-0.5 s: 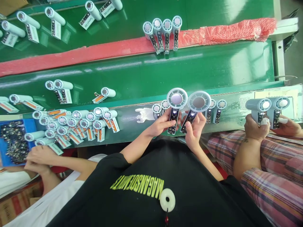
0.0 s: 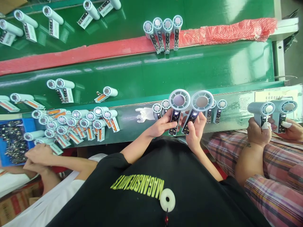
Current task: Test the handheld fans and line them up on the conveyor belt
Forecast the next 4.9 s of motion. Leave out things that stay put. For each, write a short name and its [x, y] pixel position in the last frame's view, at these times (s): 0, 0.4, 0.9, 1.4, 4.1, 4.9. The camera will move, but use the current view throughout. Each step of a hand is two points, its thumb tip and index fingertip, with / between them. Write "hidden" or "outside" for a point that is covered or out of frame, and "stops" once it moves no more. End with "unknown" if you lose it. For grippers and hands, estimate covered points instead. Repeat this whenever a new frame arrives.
light blue handheld fan: [178, 108] [179, 108] [179, 108] [179, 108] [191, 109] [191, 109]
left hand: [178, 124]/[180, 115] [179, 124]/[181, 114] [178, 125]/[181, 115] [179, 124]/[182, 115] [161, 117]/[159, 115] [157, 116]/[156, 115]

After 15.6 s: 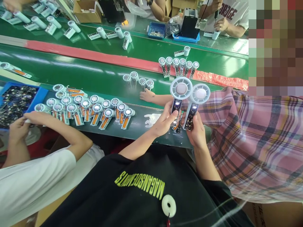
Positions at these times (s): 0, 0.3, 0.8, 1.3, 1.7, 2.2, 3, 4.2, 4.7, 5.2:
light blue handheld fan: hidden [179, 96] [177, 84] [176, 77] [176, 78] [175, 79] [180, 75] [153, 62] stops
light blue handheld fan: [197, 102] [197, 99] [193, 80] [192, 72] [193, 73] [194, 75] [196, 68] [198, 65] [198, 65] [197, 62]
right hand: [195, 115]/[187, 113] [194, 113]/[188, 110] [190, 100]/[186, 96] [190, 95]/[185, 91] [190, 96]/[186, 92] [190, 100]/[192, 95] [195, 86]/[189, 85] [198, 69]/[198, 70] [197, 76]/[196, 76] [199, 83]/[199, 84]

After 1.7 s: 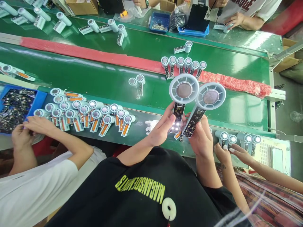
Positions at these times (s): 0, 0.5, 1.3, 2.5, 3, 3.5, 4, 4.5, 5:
light blue handheld fan: [182, 99] [184, 107] [191, 91] [156, 59] stops
light blue handheld fan: [206, 105] [210, 114] [210, 92] [206, 66] [206, 66] [204, 68] stops
left hand: [175, 114]/[181, 102] [177, 116]/[184, 118] [185, 105]/[183, 101] [157, 64]/[156, 65] [159, 65]/[159, 67] [160, 68]/[158, 66] [160, 67]/[159, 66] [159, 65]/[159, 66] [159, 69]/[158, 66]
right hand: [198, 122]/[193, 114] [199, 130]/[200, 120] [204, 107]/[196, 105] [205, 71]/[205, 72] [204, 78]/[202, 78] [206, 89]/[206, 89] [206, 98]/[206, 98] [205, 104]/[205, 104] [205, 107]/[205, 106]

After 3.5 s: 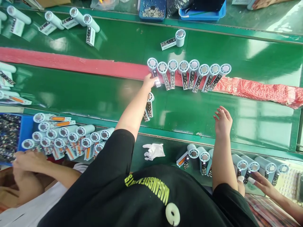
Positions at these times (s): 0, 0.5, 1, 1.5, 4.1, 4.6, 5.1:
light blue handheld fan: [153, 69] [154, 68] [154, 69] [154, 69] [152, 79] stops
light blue handheld fan: [146, 112] [146, 112] [146, 112] [146, 112] outside outside outside
light blue handheld fan: [150, 103] [150, 103] [150, 103] [150, 103] hidden hidden [171, 217]
left hand: [158, 77]/[156, 73] [158, 75]/[157, 74] [157, 73]/[157, 73] [157, 77]/[155, 73] [135, 221]/[132, 193] outside/[139, 202] outside/[152, 218]
right hand: [221, 110]/[220, 107] [222, 126]/[221, 123] [219, 134]/[218, 130] [219, 139]/[219, 135] unknown

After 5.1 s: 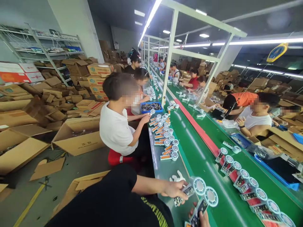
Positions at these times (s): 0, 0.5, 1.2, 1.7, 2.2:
light blue handheld fan: [195, 188] [214, 185] [231, 216] [228, 220] [220, 207]
light blue handheld fan: [207, 201] [240, 217] outside outside outside
left hand: [188, 206]/[188, 191] [217, 203]/[215, 191] outside/[235, 218] outside/[231, 222] [221, 214]/[217, 204]
right hand: [200, 207]/[192, 203] outside/[234, 217] outside outside outside

